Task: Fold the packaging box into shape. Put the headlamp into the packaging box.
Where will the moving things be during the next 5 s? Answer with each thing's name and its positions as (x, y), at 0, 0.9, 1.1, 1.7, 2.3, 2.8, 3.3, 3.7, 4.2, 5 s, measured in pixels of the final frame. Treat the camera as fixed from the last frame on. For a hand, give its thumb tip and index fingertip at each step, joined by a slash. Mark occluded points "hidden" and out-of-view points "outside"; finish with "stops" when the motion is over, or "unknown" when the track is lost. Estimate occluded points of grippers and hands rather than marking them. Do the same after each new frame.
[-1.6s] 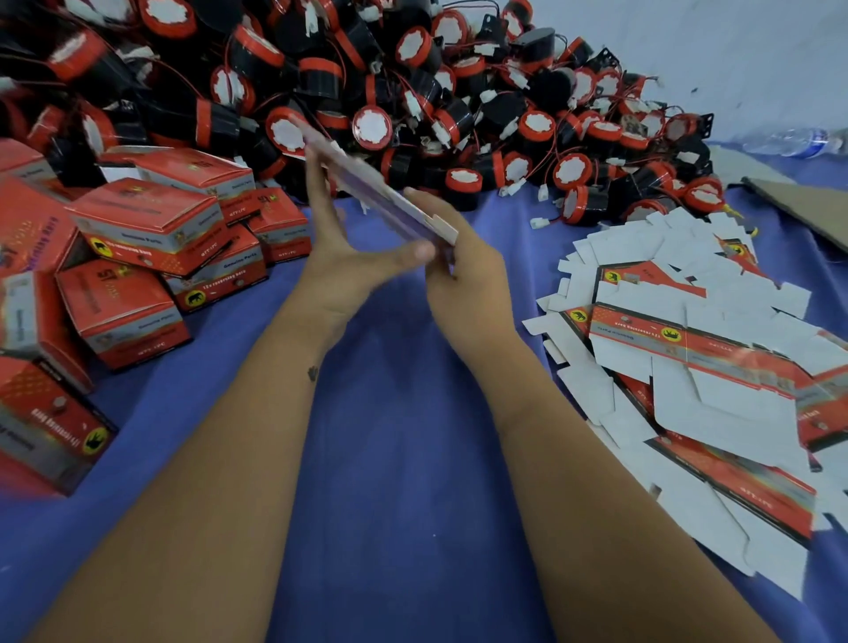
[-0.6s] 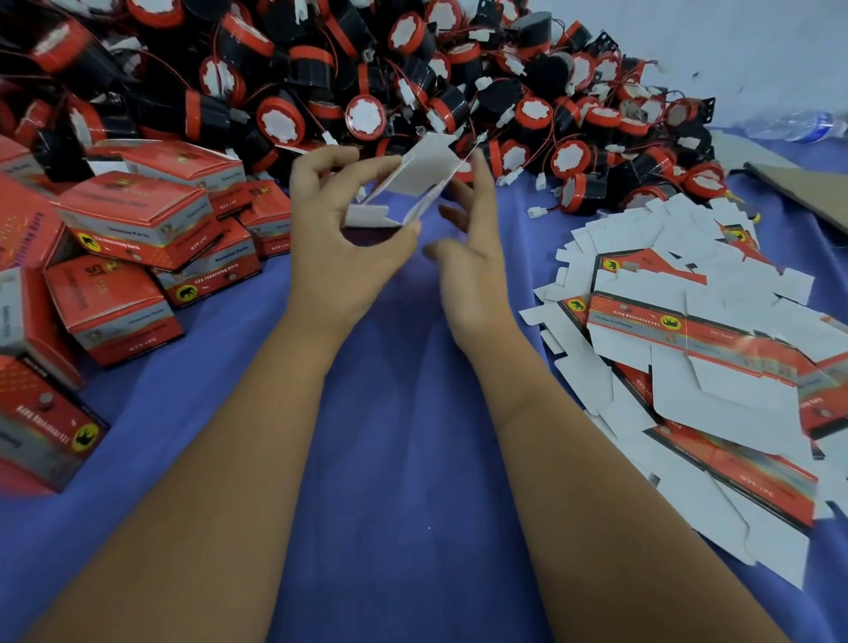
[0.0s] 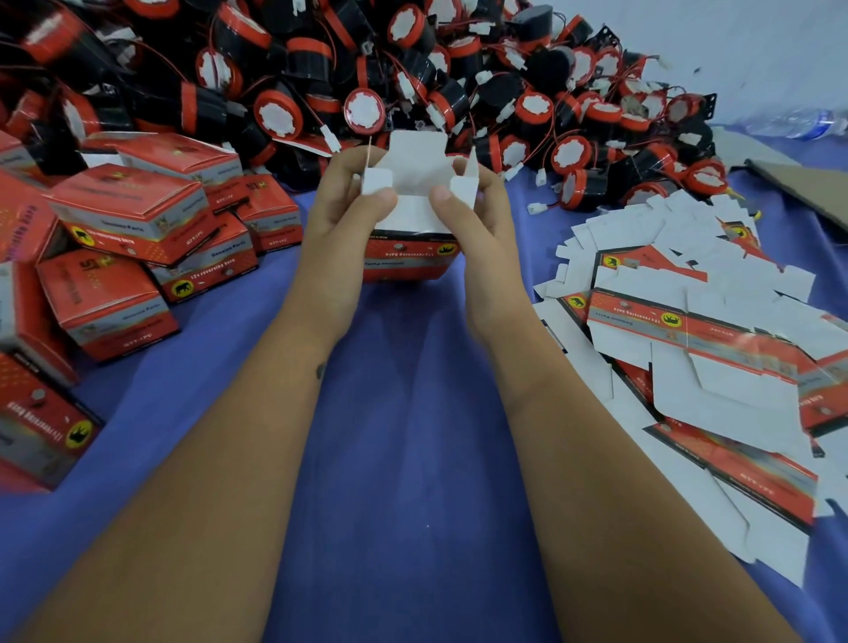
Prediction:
red and white packaging box: (413, 219) (410, 233) (408, 232) (406, 243) (401, 224) (397, 220) (371, 208) (366, 182) (377, 187) (349, 188)
black and red headlamp: (582, 190) (582, 190) (582, 190) (582, 190) (582, 190) (582, 190) (582, 190) (582, 190) (533, 188) (445, 226)
left hand: (389, 198)/(396, 163) (384, 228)/(391, 175) (385, 227)/(385, 165) (386, 230)/(384, 208) (369, 198)/(361, 149) (382, 219)/(312, 182) (394, 217)/(342, 209) (387, 176)/(338, 180) (390, 186)/(343, 179) (370, 197)/(319, 184)
right hand: (434, 192)/(442, 174) (451, 189)/(412, 183) (429, 215)/(411, 186) (423, 238)/(421, 205) (451, 190)/(422, 173) (418, 229)/(436, 214) (495, 183)/(512, 166) (611, 140)/(633, 128) (532, 186)/(543, 168) (455, 230)/(467, 215)

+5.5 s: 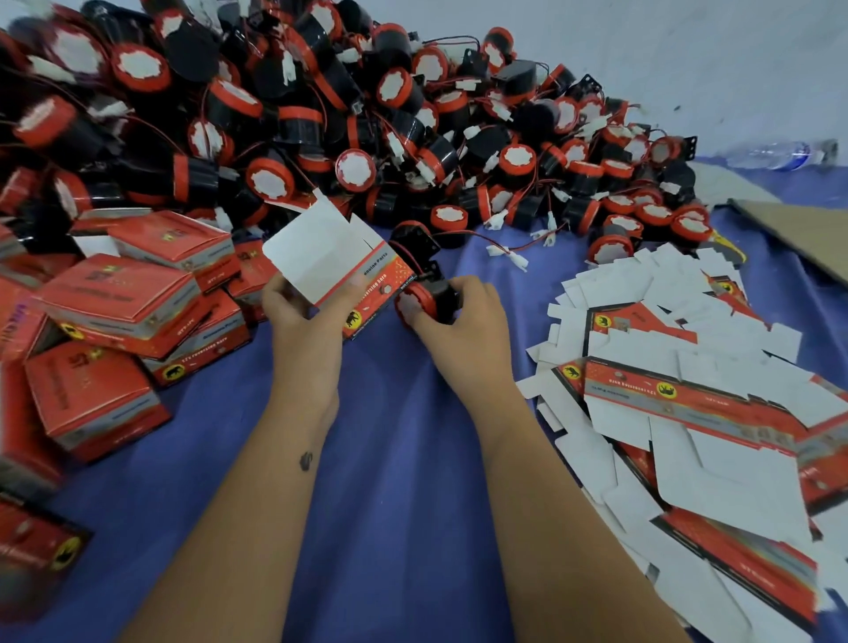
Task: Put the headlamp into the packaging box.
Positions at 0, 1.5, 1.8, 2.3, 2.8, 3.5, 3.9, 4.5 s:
red and white packaging box: (338, 265) (384, 270) (377, 321) (387, 308) (383, 269) (375, 291) (379, 291) (387, 289)
black and red headlamp: (428, 302) hidden (362, 328) (370, 323) (365, 318) (357, 312) (362, 311) (366, 312)
left hand: (363, 279)/(307, 260) (388, 313)/(375, 278) (352, 312)/(367, 260) (376, 314)/(371, 256) (359, 308)/(400, 329) (369, 303)/(360, 270) (394, 297)/(361, 270) (383, 295)/(379, 283)
right hand: (405, 295)/(431, 291) (373, 299)/(368, 297) (455, 268)/(457, 252) (426, 266)/(428, 252) (342, 317)/(347, 312) (407, 318)/(405, 316) (410, 315)/(405, 315) (405, 311)/(410, 322)

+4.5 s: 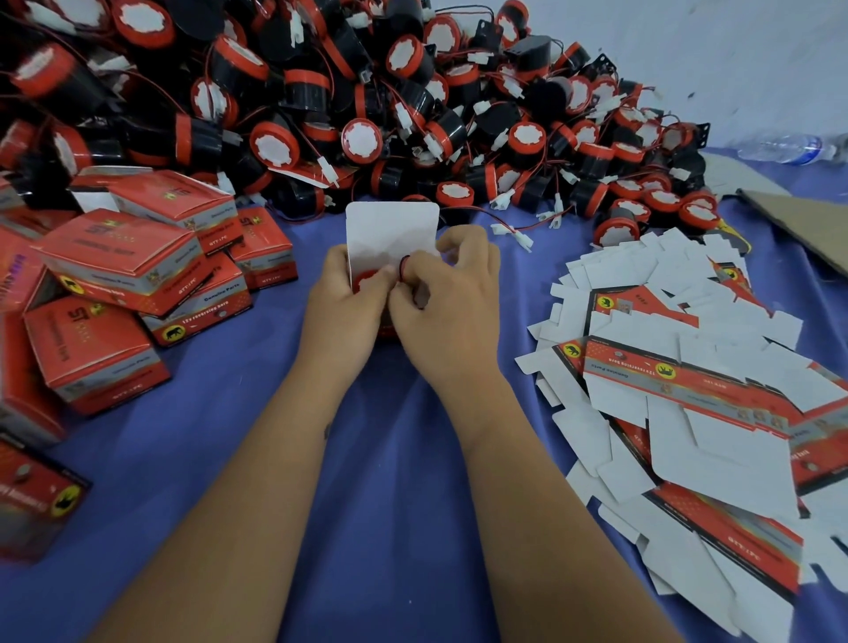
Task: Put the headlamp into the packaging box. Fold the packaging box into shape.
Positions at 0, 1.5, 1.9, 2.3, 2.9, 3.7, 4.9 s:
red and white packaging box: (391, 259) (397, 289) (396, 302) (398, 286) (393, 291) (390, 278) (271, 281)
left hand: (386, 265)/(382, 252) (377, 263)/(383, 273) (351, 284)/(386, 266) (373, 295)/(388, 261) (363, 275)/(380, 259) (360, 285)/(368, 263) (381, 288)/(365, 249)
right hand: (408, 281)/(412, 293) (424, 283)/(426, 247) (460, 303)/(426, 276) (423, 289)/(415, 253) (419, 275)/(414, 257) (428, 285)/(408, 266) (516, 291)/(524, 275)

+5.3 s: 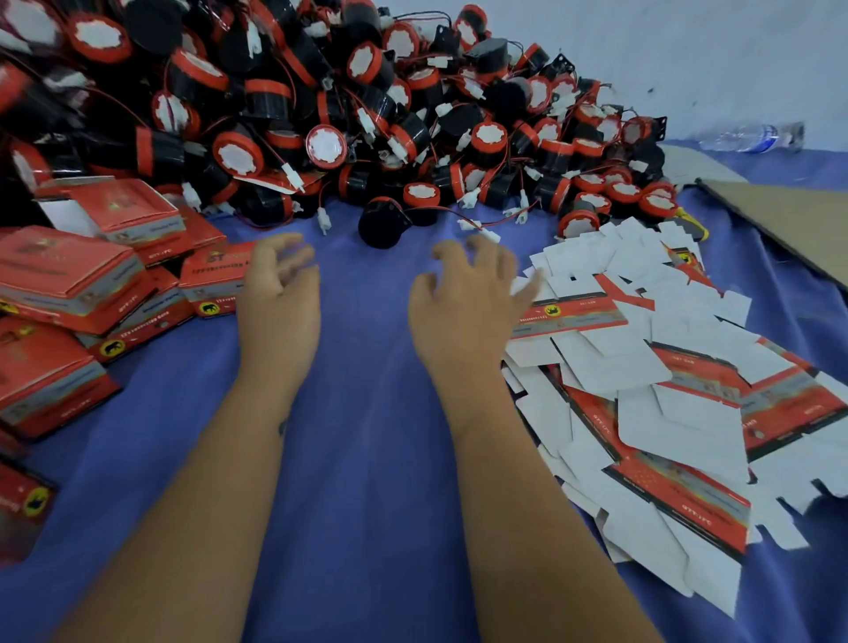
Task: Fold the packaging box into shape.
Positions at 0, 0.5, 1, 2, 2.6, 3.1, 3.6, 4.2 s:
red and white packaging box: (572, 325) (543, 298) (409, 242) (345, 247) (371, 283) (347, 259) (358, 268) (356, 280)
left hand: (306, 268)/(308, 236) (344, 279)/(367, 272) (345, 247)/(276, 202) (345, 251)/(316, 208) (393, 316)/(368, 225) (338, 238)/(331, 219) (327, 239)/(350, 213) (332, 253)/(349, 242)
right hand: (436, 274)/(440, 245) (461, 271)/(462, 240) (471, 239)/(449, 212) (397, 246)/(397, 230) (414, 260)/(390, 242) (376, 251)/(382, 212) (371, 268)/(371, 238) (373, 267)/(366, 250)

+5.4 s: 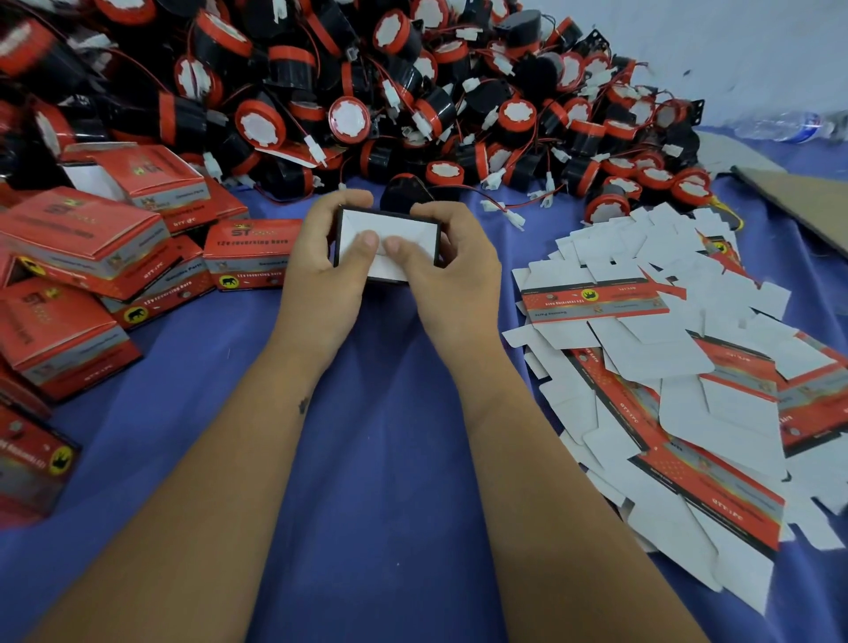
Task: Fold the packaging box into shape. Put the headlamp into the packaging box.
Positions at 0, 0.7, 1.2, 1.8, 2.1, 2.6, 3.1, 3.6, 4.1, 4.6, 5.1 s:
red and white packaging box: (388, 247) (335, 178) (305, 176) (372, 209) (365, 207) (385, 216) (418, 248) (414, 258) (386, 245) (397, 243) (389, 241)
black and red headlamp: (404, 195) (408, 183) (409, 177) (472, 202) (391, 219) (393, 242) (394, 262) (397, 272) (376, 262) (385, 262) (383, 259)
left hand: (368, 237)/(370, 200) (365, 211)/(336, 201) (336, 197)/(321, 196) (398, 258)/(353, 214) (390, 260)/(360, 211) (385, 264)/(371, 222) (392, 247)/(398, 210) (399, 258)/(400, 241) (387, 251)/(386, 235) (403, 255)/(394, 221) (389, 249)/(376, 222)
right hand: (398, 236)/(412, 211) (434, 229)/(448, 201) (389, 192)/(405, 163) (439, 209)/(497, 180) (371, 243)/(401, 194) (384, 244)/(381, 242) (478, 218)/(460, 221) (477, 194)/(470, 202) (401, 237)/(388, 236) (420, 242)/(415, 219) (436, 257)/(421, 227)

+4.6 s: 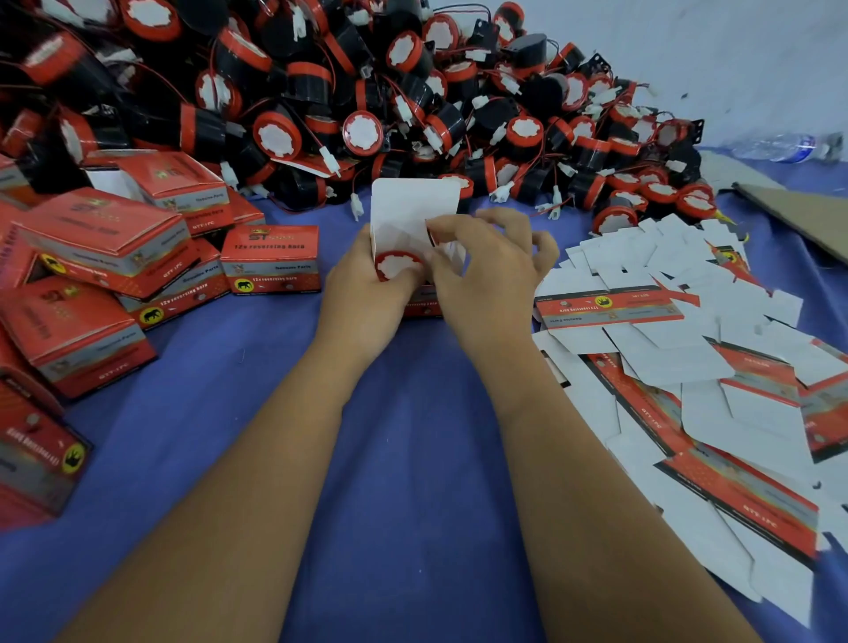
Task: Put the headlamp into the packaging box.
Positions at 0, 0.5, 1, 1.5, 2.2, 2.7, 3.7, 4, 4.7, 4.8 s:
red and white packaging box: (412, 248) (405, 246) (403, 253) (404, 273) (408, 275) (407, 275) (409, 272) (397, 265) (362, 159) (260, 173)
left hand: (419, 260)/(409, 227) (404, 254)/(392, 227) (358, 225)/(394, 218) (384, 248)/(386, 245) (383, 284)/(392, 239) (383, 261)/(395, 232) (394, 280)/(394, 273) (386, 286)/(392, 254) (354, 265)/(377, 267) (339, 245)/(360, 246)
right hand: (436, 247)/(431, 224) (451, 263)/(436, 232) (432, 253)/(414, 266) (433, 267)/(416, 240) (430, 280)/(417, 244) (431, 256)/(419, 237) (463, 281)/(430, 255) (418, 284)/(427, 264) (353, 164)/(388, 145) (260, 178)/(283, 155)

